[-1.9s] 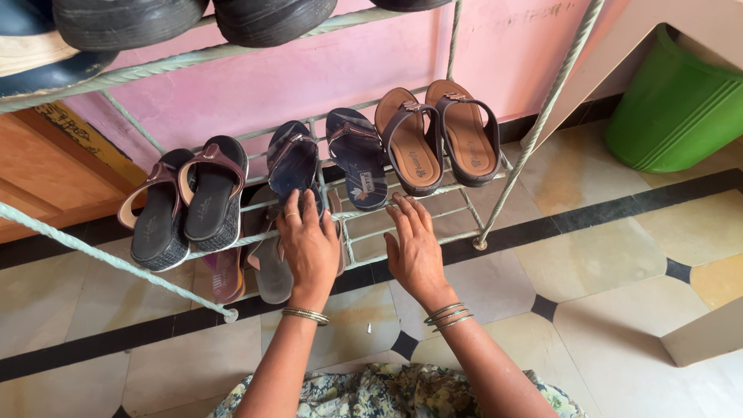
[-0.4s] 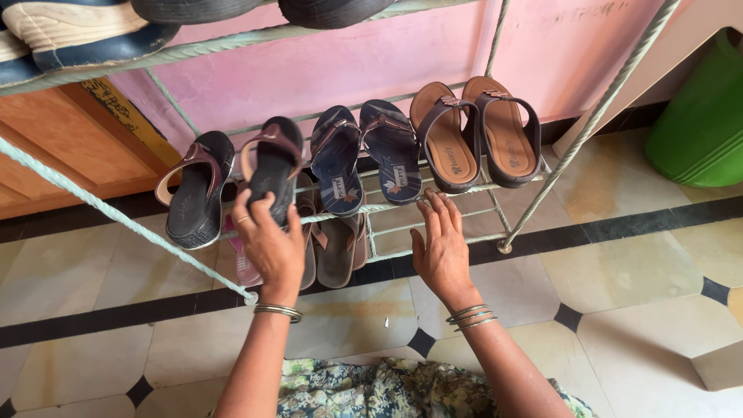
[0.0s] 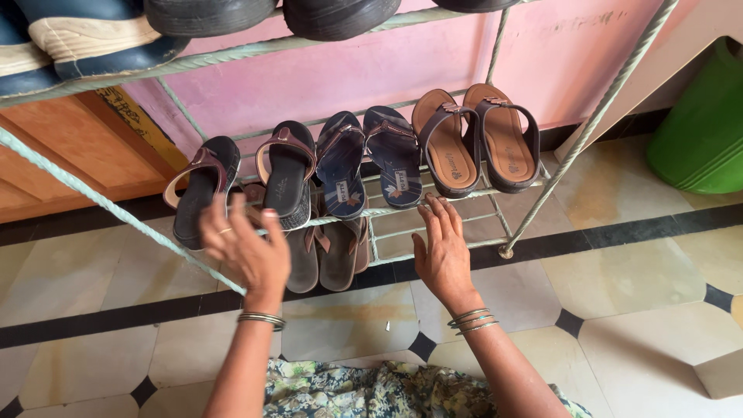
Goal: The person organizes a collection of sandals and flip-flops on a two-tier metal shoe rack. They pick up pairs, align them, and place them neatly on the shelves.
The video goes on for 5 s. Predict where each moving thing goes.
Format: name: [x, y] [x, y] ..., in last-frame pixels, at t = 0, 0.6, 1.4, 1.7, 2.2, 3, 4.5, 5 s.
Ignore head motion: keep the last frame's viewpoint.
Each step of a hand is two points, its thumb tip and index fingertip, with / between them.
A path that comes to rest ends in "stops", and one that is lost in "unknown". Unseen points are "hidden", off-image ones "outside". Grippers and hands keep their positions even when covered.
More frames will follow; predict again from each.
black wedge sandal with maroon strap: [204, 190] [221, 187] [243, 185] stops
dark grey flip-flop: [337, 250] [337, 250] [337, 250] [337, 250] [347, 244] [392, 231] [474, 213] [474, 213]
dark grey flip-flop: [301, 254] [301, 254] [301, 254] [301, 254] [301, 254] [301, 254] [301, 250] [352, 244]
left hand: [270, 214]/[239, 198] [245, 222]/[216, 208] [338, 288]/[322, 277] [338, 277]/[339, 277] [357, 276]/[360, 275] [364, 277]/[366, 271] [311, 270]/[319, 272] [366, 274]/[366, 274]
right hand: [417, 237]/[422, 206] [416, 237]/[422, 206] [414, 242]/[425, 206] [412, 243]/[426, 207] [379, 276]/[385, 261] [415, 254]/[417, 253] [419, 250]/[422, 239] [372, 270]/[371, 265]

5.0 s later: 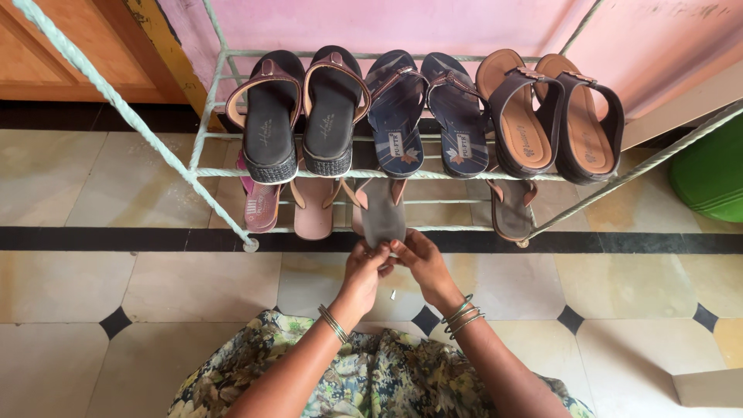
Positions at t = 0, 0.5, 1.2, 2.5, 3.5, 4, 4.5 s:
dark grey flip-flop: [382, 209] [444, 198] [471, 199] stops
pale pink flip-flop: [361, 197] [361, 197] [371, 195] [376, 198] [424, 203] [423, 201] [416, 201]
pale pink flip-flop: [313, 201] [313, 201] [313, 201] [313, 201] [322, 201] [367, 205] [362, 204]
left hand: [385, 243]/[383, 243] [387, 246]/[385, 236] [370, 238]/[362, 232] [378, 243]/[376, 230] [332, 231]/[329, 234] [369, 244]/[368, 246] [267, 215]/[252, 224]
right hand: [396, 241]/[391, 235] [451, 222]/[448, 223] [483, 225]/[481, 224] [481, 229]/[483, 231] [422, 238]/[425, 228] [419, 236]/[418, 232] [398, 245]/[392, 245]

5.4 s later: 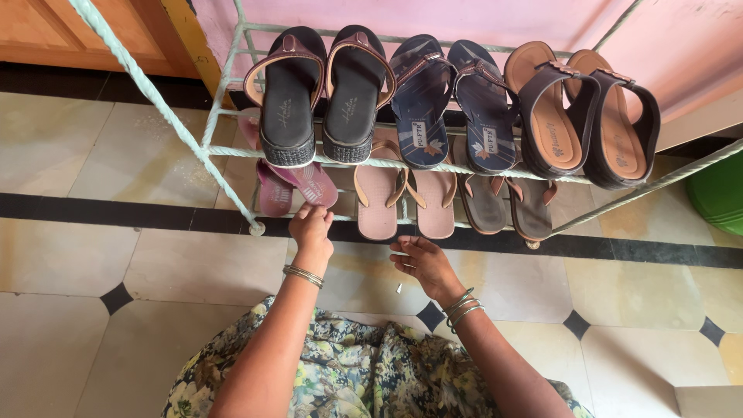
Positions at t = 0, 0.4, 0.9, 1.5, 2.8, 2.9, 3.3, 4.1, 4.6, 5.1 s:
magenta patterned slipper: [308, 176] [308, 176] [332, 189] [322, 193] [332, 181] [332, 182] [324, 188] [322, 187] [319, 194] [319, 194]
magenta patterned slipper: [274, 189] [274, 189] [274, 189] [277, 189] [279, 171] [276, 171] [273, 176] [272, 185] stops
left hand: [324, 205]/[319, 198] [324, 201]/[319, 192] [335, 211]/[337, 206] [285, 203]/[281, 211] [272, 202]/[273, 205] [269, 200]/[263, 209] [266, 198]/[265, 204] [321, 204]/[311, 210] [364, 219]/[351, 207] [381, 228]/[366, 218]
right hand: [407, 242]/[400, 242] [396, 246]/[389, 241] [350, 229]/[349, 205] [332, 239]/[340, 213] [332, 210]/[330, 203] [331, 212]/[331, 204] [319, 215]/[324, 204] [381, 228]/[393, 217] [376, 223]/[382, 212] [448, 241]/[461, 232]

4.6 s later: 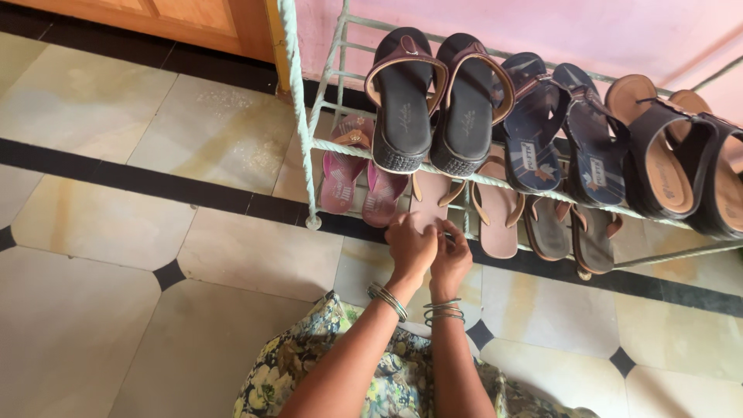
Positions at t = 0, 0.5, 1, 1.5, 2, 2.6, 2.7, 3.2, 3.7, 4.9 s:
pale pink flip-flop: [497, 216] [497, 216] [484, 209] stops
left hand: [430, 229]/[416, 215] [443, 239]/[425, 227] [462, 248]/[449, 234] [476, 258]/[460, 236] [478, 261]/[465, 242] [481, 263]/[466, 240] [481, 263]/[467, 241] [466, 260]/[453, 242] [457, 256]/[443, 243] [451, 253]/[435, 240]
right hand: [438, 234]/[446, 224] [508, 261]/[520, 254] [486, 246]/[499, 243] [558, 256]/[565, 260] [532, 244]/[544, 247] [598, 266]/[607, 271] [593, 261]/[613, 268] [571, 256]/[593, 261] [591, 255]/[582, 263] [589, 261]/[582, 264]

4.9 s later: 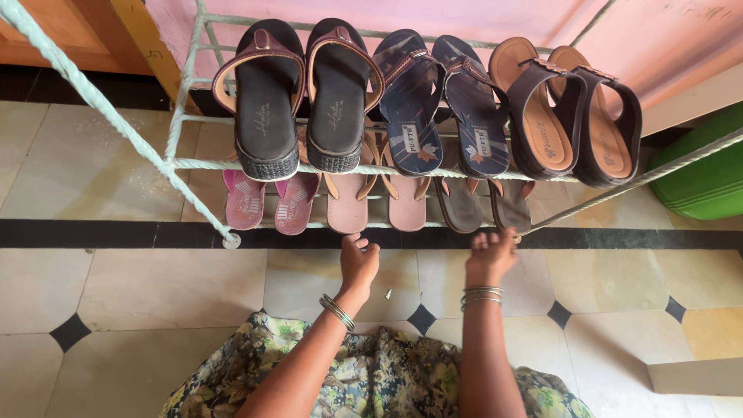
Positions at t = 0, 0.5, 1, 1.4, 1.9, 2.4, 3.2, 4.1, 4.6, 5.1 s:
pale pink flip-flop: [406, 190] [406, 190] [406, 190] [406, 190] [406, 190] [402, 191] [400, 192] [390, 191] stops
magenta patterned slipper: [295, 200] [295, 200] [295, 200] [295, 200] [295, 200] [295, 200] [295, 200] [295, 200] [278, 194] [286, 194]
left hand: [373, 245]/[358, 234] [373, 246]/[359, 234] [373, 246]/[359, 235] [373, 246]/[359, 235] [352, 233]/[340, 229] [348, 234]/[338, 228] [349, 235]/[338, 228] [309, 225]/[301, 223] [288, 216]/[229, 193] [297, 220]/[249, 208]
right hand: [507, 227]/[504, 231] [504, 223]/[521, 227] [484, 223]/[482, 232] [478, 221]/[478, 223] [484, 220]/[471, 224] [410, 227]/[412, 229] [413, 223]/[419, 228] [362, 239]/[363, 245] stops

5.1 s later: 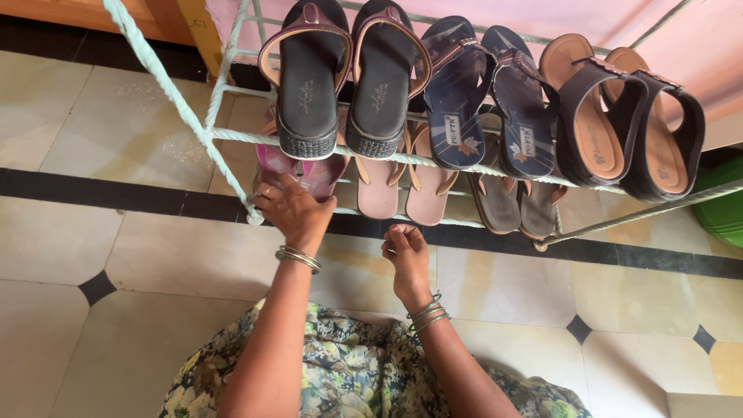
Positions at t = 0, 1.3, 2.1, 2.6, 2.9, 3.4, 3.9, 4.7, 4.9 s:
magenta patterned slipper: [276, 164] [287, 178] stops
left hand: [331, 201]/[286, 184] [399, 223]/[389, 199] [399, 231]/[387, 199] [400, 230]/[386, 199] [399, 231]/[385, 199] [396, 231]/[384, 199] [395, 227]/[381, 194] [378, 219]/[369, 191] [372, 200]/[366, 175]
right hand: [394, 228]/[395, 233] [429, 225]/[448, 219] [487, 213]/[492, 215] [520, 225]/[538, 222] [520, 218]/[548, 218] [472, 220]/[512, 202] [450, 211]/[472, 203] [422, 225]/[433, 213] [421, 226]/[435, 212]

